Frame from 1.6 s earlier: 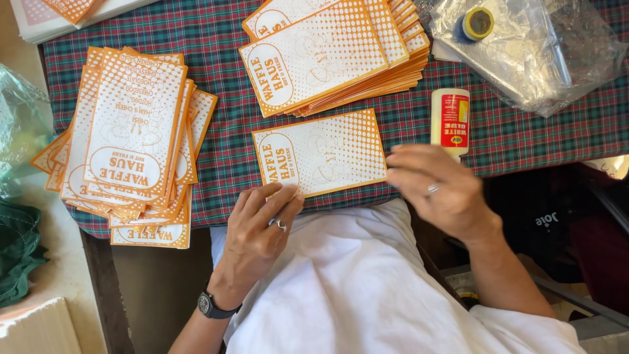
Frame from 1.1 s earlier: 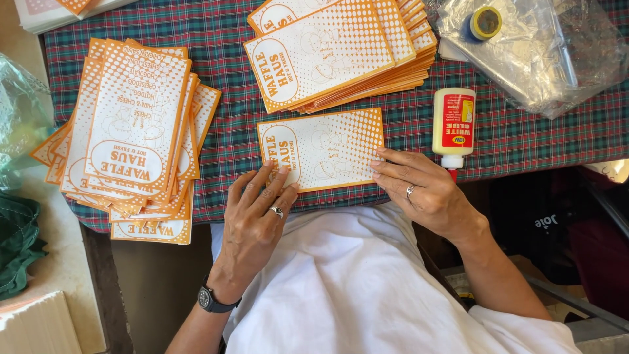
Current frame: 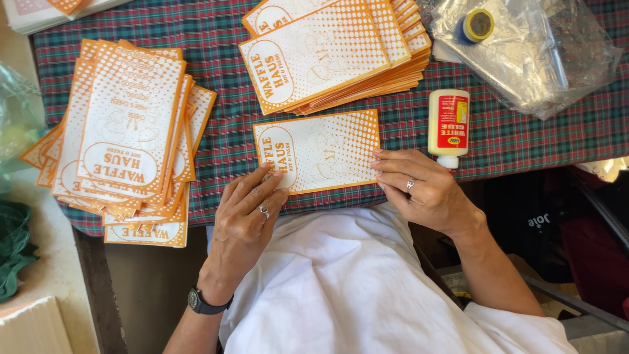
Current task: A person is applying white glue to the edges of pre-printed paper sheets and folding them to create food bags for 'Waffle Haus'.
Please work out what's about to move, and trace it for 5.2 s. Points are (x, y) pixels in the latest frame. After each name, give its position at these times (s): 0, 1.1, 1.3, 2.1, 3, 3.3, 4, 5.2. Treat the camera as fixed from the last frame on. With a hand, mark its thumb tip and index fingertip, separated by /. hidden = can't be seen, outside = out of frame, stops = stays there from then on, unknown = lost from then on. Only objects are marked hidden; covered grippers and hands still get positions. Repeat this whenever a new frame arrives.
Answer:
white glue bottle: (448, 126) (448, 126) (448, 126) (448, 126) (448, 126) (448, 126) (448, 126) (430, 108)
orange and white Waffle Haus paper bag: (317, 151) (311, 153) (311, 154) (335, 98) (338, 47) stops
orange and white Waffle Haus paper bag: (131, 120) (131, 120) (131, 120) (250, 149) (329, 152) (328, 153) (326, 155) (315, 155)
left hand: (283, 194)/(287, 190) (292, 146)/(297, 138) (256, 146)/(241, 125) (210, 175)/(201, 172) (348, 190)/(350, 160) (336, 186)/(342, 173) (365, 169)/(371, 162) (369, 195)/(357, 113)
right hand: (377, 177)/(372, 178) (373, 177)/(361, 117) (374, 178)/(360, 117) (386, 121)/(374, 120) (412, 163)/(401, 143) (423, 162)/(411, 159) (439, 134)/(425, 121) (418, 118)/(442, 104)

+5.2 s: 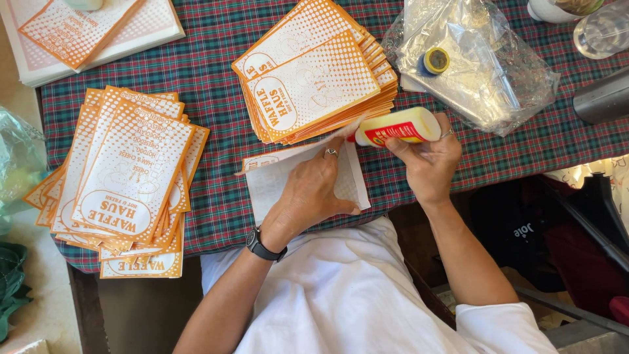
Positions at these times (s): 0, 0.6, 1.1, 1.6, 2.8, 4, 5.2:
white glue bottle: (398, 129) (418, 179) (413, 181) (327, 206) (411, 142) stops
orange and white Waffle Haus paper bag: (303, 177) (304, 175) (302, 172) (308, 153) (303, 173) (304, 175) (297, 178)
left hand: (354, 209)/(337, 137) (359, 211)/(340, 137) (347, 199)/(336, 172) (335, 148)/(343, 144) (281, 216)/(287, 210) (284, 222)/(282, 212) (256, 162)/(232, 140)
right hand: (389, 138)/(408, 125) (416, 194)/(435, 175) (407, 194)/(427, 178) (315, 221)/(326, 196) (359, 194)/(351, 198) (354, 196)/(347, 176) (358, 197)/(338, 142)

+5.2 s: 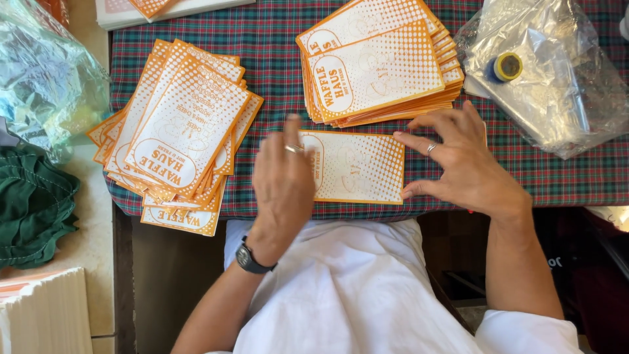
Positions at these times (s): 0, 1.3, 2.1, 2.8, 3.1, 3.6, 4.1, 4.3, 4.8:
white glue bottle: (475, 151) (475, 151) (521, 146) (467, 151) (465, 123) (466, 182) (472, 181) (455, 186) (352, 194)
orange and white Waffle Haus paper bag: (349, 167) (369, 35) stops
orange and white Waffle Haus paper bag: (187, 123) (187, 123) (360, 163) (353, 162) (354, 145) (352, 148) (352, 154) (352, 145) (357, 131)
orange and white Waffle Haus paper bag: hidden (186, 111) (166, 111) stops
left hand: (311, 144)/(293, 117) (166, 99)/(149, 54) (368, 167)/(350, 178) (376, 168)/(390, 144) (391, 187)/(387, 145) (395, 209)/(386, 141) (394, 191)/(387, 146) (371, 192)/(384, 150) (372, 142)/(372, 162)
right hand: (404, 198)/(396, 138) (461, 149)/(471, 133) (523, 154)/(550, 133) (462, 159)/(492, 148) (457, 130)/(486, 121) (462, 193)/(486, 175) (466, 192)/(494, 176) (450, 197)/(478, 180) (341, 210)/(360, 184)

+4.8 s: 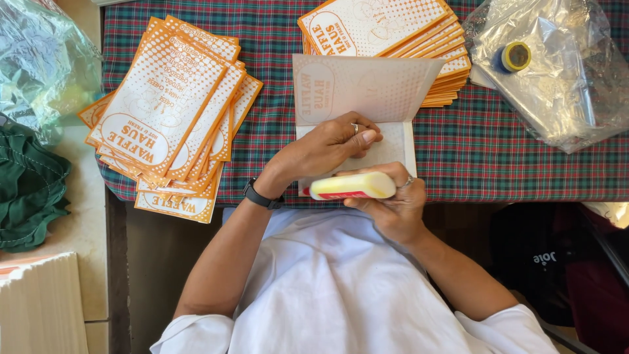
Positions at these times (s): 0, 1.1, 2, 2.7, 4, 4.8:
white glue bottle: (352, 187) (483, 121) stops
orange and white Waffle Haus paper bag: (359, 123) (375, 148) (368, 147) (359, 146) (353, 151) (379, 40)
orange and white Waffle Haus paper bag: (163, 101) (163, 101) (163, 101) (163, 101) (163, 101) (279, 103)
left hand: (374, 135)/(373, 155) (369, 205)/(371, 201) (331, 184)/(338, 181) (371, 160)/(355, 170) (316, 126)/(319, 106) (213, 110)/(219, 121)
right hand: (340, 203)/(360, 177) (437, 168)/(441, 165) (415, 183)/(411, 185) (408, 184)/(407, 123) (406, 188)/(404, 120) (409, 81)/(397, 71)

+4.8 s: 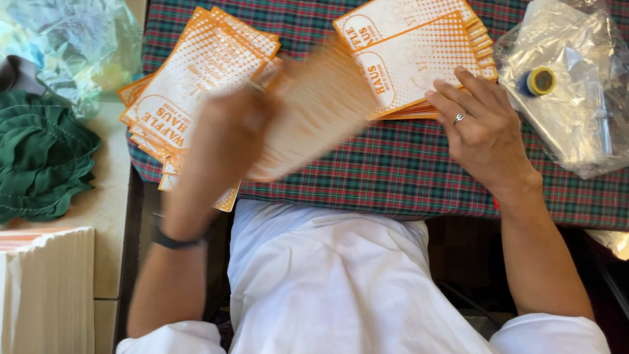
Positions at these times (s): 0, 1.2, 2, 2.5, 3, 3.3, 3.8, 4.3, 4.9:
white glue bottle: (506, 151) (506, 151) (549, 164) (509, 157) (504, 187) (510, 149) (504, 198) (505, 198) (390, 191)
orange and white Waffle Haus paper bag: (418, 64) (402, 35) stops
orange and white Waffle Haus paper bag: (310, 113) (403, 157) (395, 148) (400, 144) (400, 140) (403, 140) (400, 132) (400, 130) (403, 148)
left hand: (249, 115)/(254, 127) (398, 151)/(401, 151) (432, 188)/(433, 134) (429, 205)/(433, 129) (424, 206)/(431, 127) (423, 208)/(431, 129) (422, 206)/(428, 129) (417, 191)/(428, 132) (413, 146)/(423, 154)
right hand: (440, 106)/(430, 95) (467, 184)/(441, 178) (530, 177)/(549, 156) (498, 166)/(527, 153) (497, 198)/(522, 182) (498, 160)/(525, 146) (492, 211)/(518, 193) (493, 209)/(521, 198) (377, 203)/(397, 185)

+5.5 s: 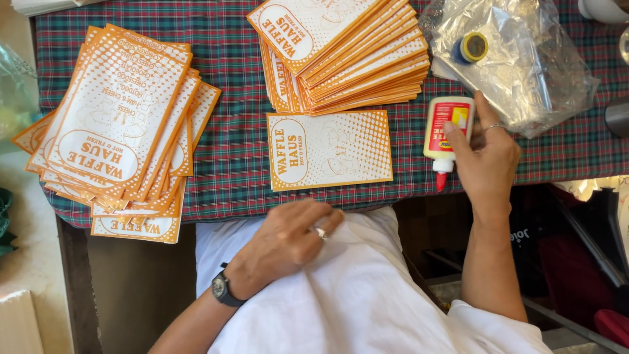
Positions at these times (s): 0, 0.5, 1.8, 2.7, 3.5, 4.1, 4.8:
orange and white Waffle Haus paper bag: (314, 17) (314, 17) (314, 17) (314, 17) (331, 7) (330, 12) hidden
orange and white Waffle Haus paper bag: (330, 149) (331, 150) (331, 151) (329, 148) (338, 156) (341, 134) (330, 13)
orange and white Waffle Haus paper bag: (120, 106) (120, 106) (120, 106) (120, 106) (120, 106) (120, 106) (341, 150)
left hand: (331, 218)/(342, 213) (294, 187)/(307, 178) (295, 185)/(303, 179) (331, 142)/(334, 131) (337, 197)/(353, 165) (121, 107)/(65, 69) (334, 194)/(337, 170)
right hand: (450, 127)/(482, 95) (383, 180)/(374, 180) (383, 180)/(376, 178) (384, 179)/(373, 119) (398, 51)/(366, 31) (373, 159)/(362, 161) (419, 165)/(406, 144)

